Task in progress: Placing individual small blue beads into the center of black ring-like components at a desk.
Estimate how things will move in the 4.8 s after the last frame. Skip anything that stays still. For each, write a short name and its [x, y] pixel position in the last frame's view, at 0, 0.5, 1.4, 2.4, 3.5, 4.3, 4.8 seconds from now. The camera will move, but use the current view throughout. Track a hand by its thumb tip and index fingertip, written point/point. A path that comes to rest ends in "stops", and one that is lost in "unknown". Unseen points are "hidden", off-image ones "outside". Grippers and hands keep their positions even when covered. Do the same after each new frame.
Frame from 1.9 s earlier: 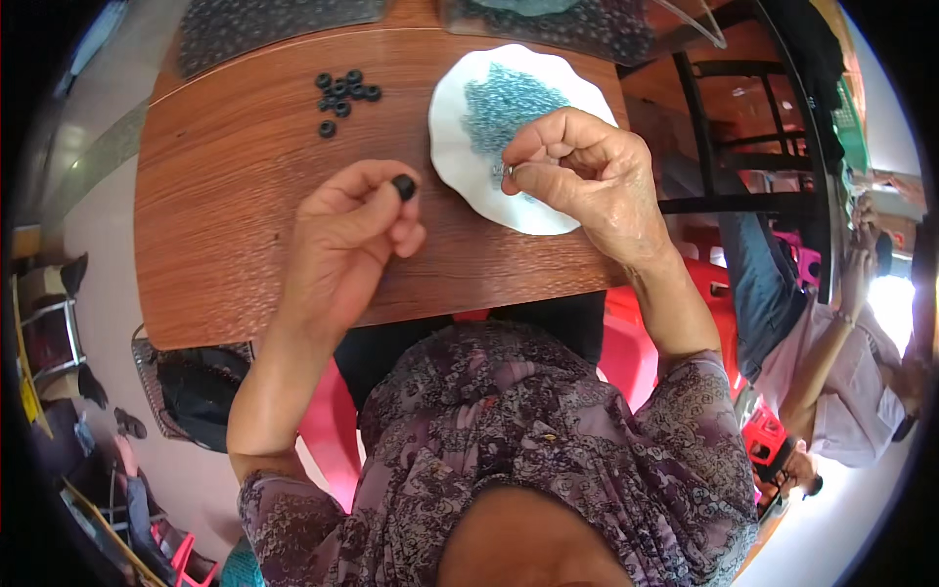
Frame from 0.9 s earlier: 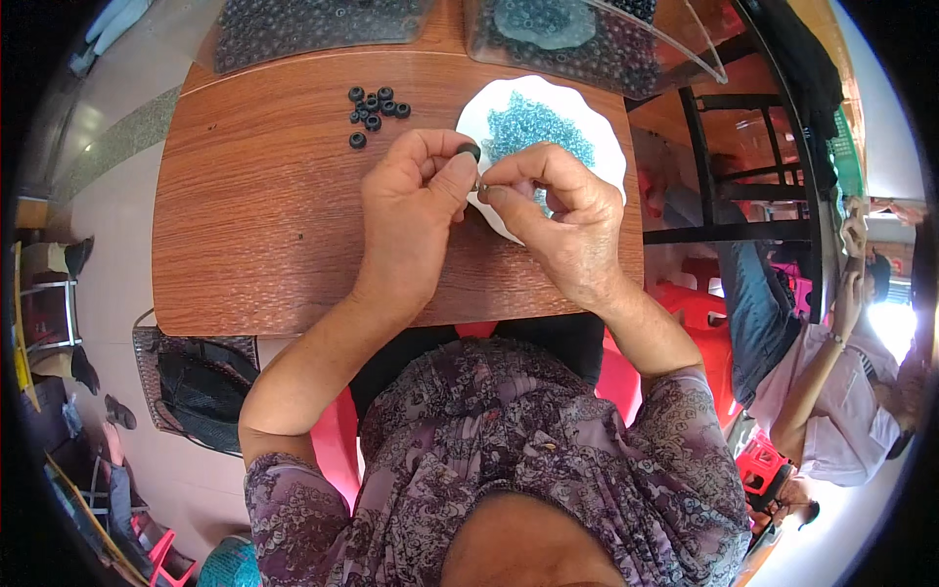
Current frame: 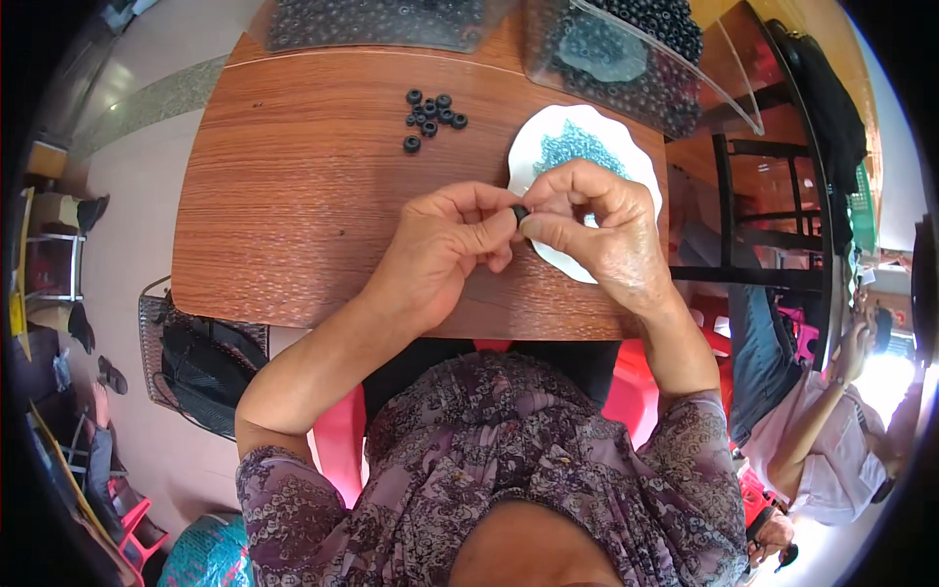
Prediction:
black ring: [519, 214] [452, 212] [432, 195] [473, 198] [488, 205] [500, 226] [510, 249]
small blue bead: [495, 208] [455, 215] [433, 195] hidden [489, 205] hidden hidden
small black plug piece: [411, 120] [411, 120] [430, 136] hidden [513, 200] [515, 228] [517, 253]
left hand: [507, 208]/[519, 202] [445, 211]/[458, 210] [416, 190]/[440, 192] [462, 198]/[483, 190] [468, 203]/[491, 199] [494, 228]/[503, 218] [510, 250]/[513, 239]
right hand: [529, 222]/[533, 207] [468, 154]/[463, 141] [460, 139]/[453, 130] [512, 209]/[496, 197] [516, 214]/[522, 192] [511, 246]/[512, 214] [518, 279]/[505, 241]

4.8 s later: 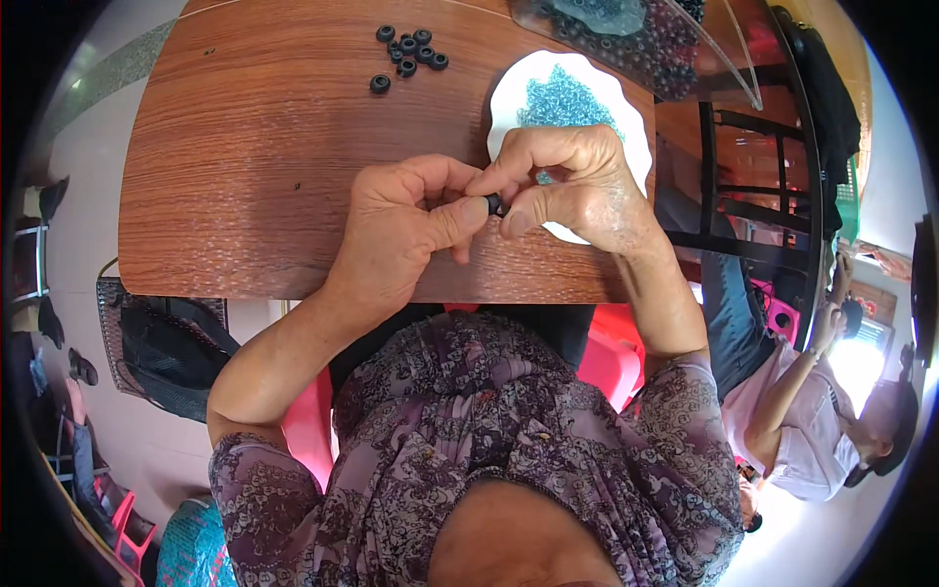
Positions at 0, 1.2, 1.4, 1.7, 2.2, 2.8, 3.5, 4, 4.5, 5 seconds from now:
black ring: [491, 204] [512, 205] [503, 194] [500, 192] [487, 188] [481, 173] hidden hidden hidden hidden
small black plug piece: [500, 208] [512, 205] [505, 193] [500, 192] [487, 188] [488, 173] hidden hidden hidden hidden
black ring: [380, 84] [380, 84] [380, 84] [380, 84] [380, 84] [380, 84] [380, 84] [380, 84] [380, 84] [400, 88]
left hand: [493, 205]/[496, 193] [499, 203]/[507, 193] [489, 193]/[497, 180] [483, 191]/[501, 183] [475, 182]/[497, 183] [466, 158]/[487, 181] outside outside [382, 114]/[387, 80] [397, 101]/[400, 78]
right hand: [500, 238]/[486, 194] [523, 232]/[491, 188] [511, 217]/[487, 178] [501, 226]/[486, 180] [483, 220]/[479, 172] [493, 205]/[475, 153] [529, 164]/[531, 98] [550, 167]/[536, 136] [533, 175]/[519, 152] [528, 188]/[515, 164]

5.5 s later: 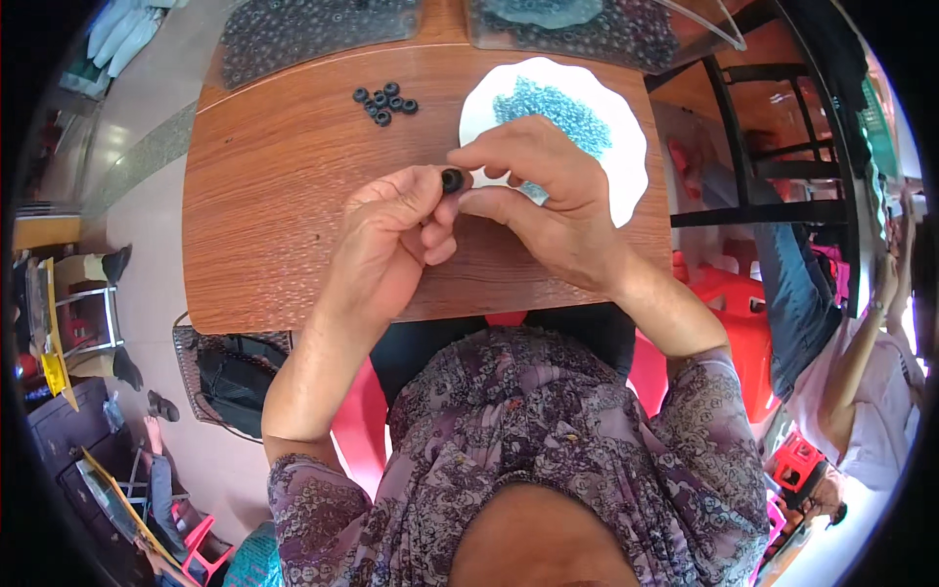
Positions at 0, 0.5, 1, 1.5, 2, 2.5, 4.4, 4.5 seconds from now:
black ring: [452, 179] [481, 196] [478, 196] [477, 196] [479, 200] [485, 202] [434, 182] [435, 181]
left hand: [429, 168]/[454, 186] [464, 186]/[483, 190] [460, 189]/[481, 199] [456, 188]/[474, 204] [470, 198]/[480, 191] [474, 208]/[491, 195] [430, 183]/[445, 171] [432, 181]/[447, 169]
right hand: [477, 195]/[463, 162] [491, 208]/[481, 175] [489, 203]/[479, 175] [488, 205]/[478, 176] [496, 213]/[481, 183] [493, 216]/[488, 181] [445, 80]/[437, 65] [459, 82]/[452, 68]

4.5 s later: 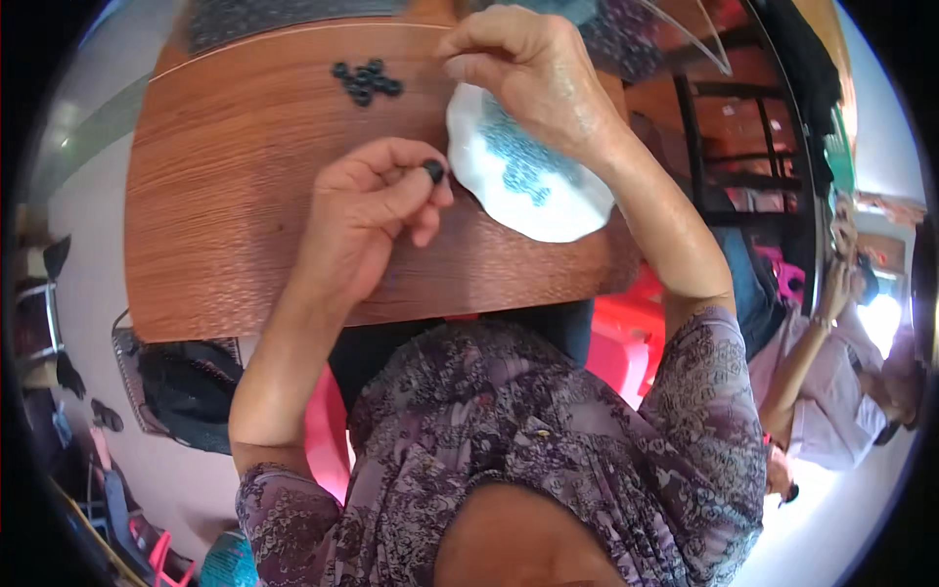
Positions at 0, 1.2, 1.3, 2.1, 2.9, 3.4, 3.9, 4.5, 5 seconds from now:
black ring: [433, 172] [438, 177] [439, 176] [507, 169] [549, 143] [542, 142] [524, 129] [523, 147] [523, 162]
small blue bead: hidden [549, 189] [552, 189] [564, 184] [558, 176] [555, 172] [556, 156] [552, 155] [547, 161]
left hand: [426, 172]/[441, 160] [425, 174]/[443, 164] [425, 175]/[443, 165] [510, 184]/[510, 160] [550, 155]/[547, 141] [549, 154]/[544, 136] [528, 137]/[527, 118] [552, 160]/[547, 149] [541, 176]/[537, 159]
right hand: [461, 69]/[456, 53] [564, 195]/[565, 186] [567, 194]/[569, 185] [565, 198]/[571, 178] [555, 192]/[565, 158] [558, 181]/[559, 165] [573, 149]/[555, 152] [566, 149]/[551, 150] [562, 151]/[548, 161]

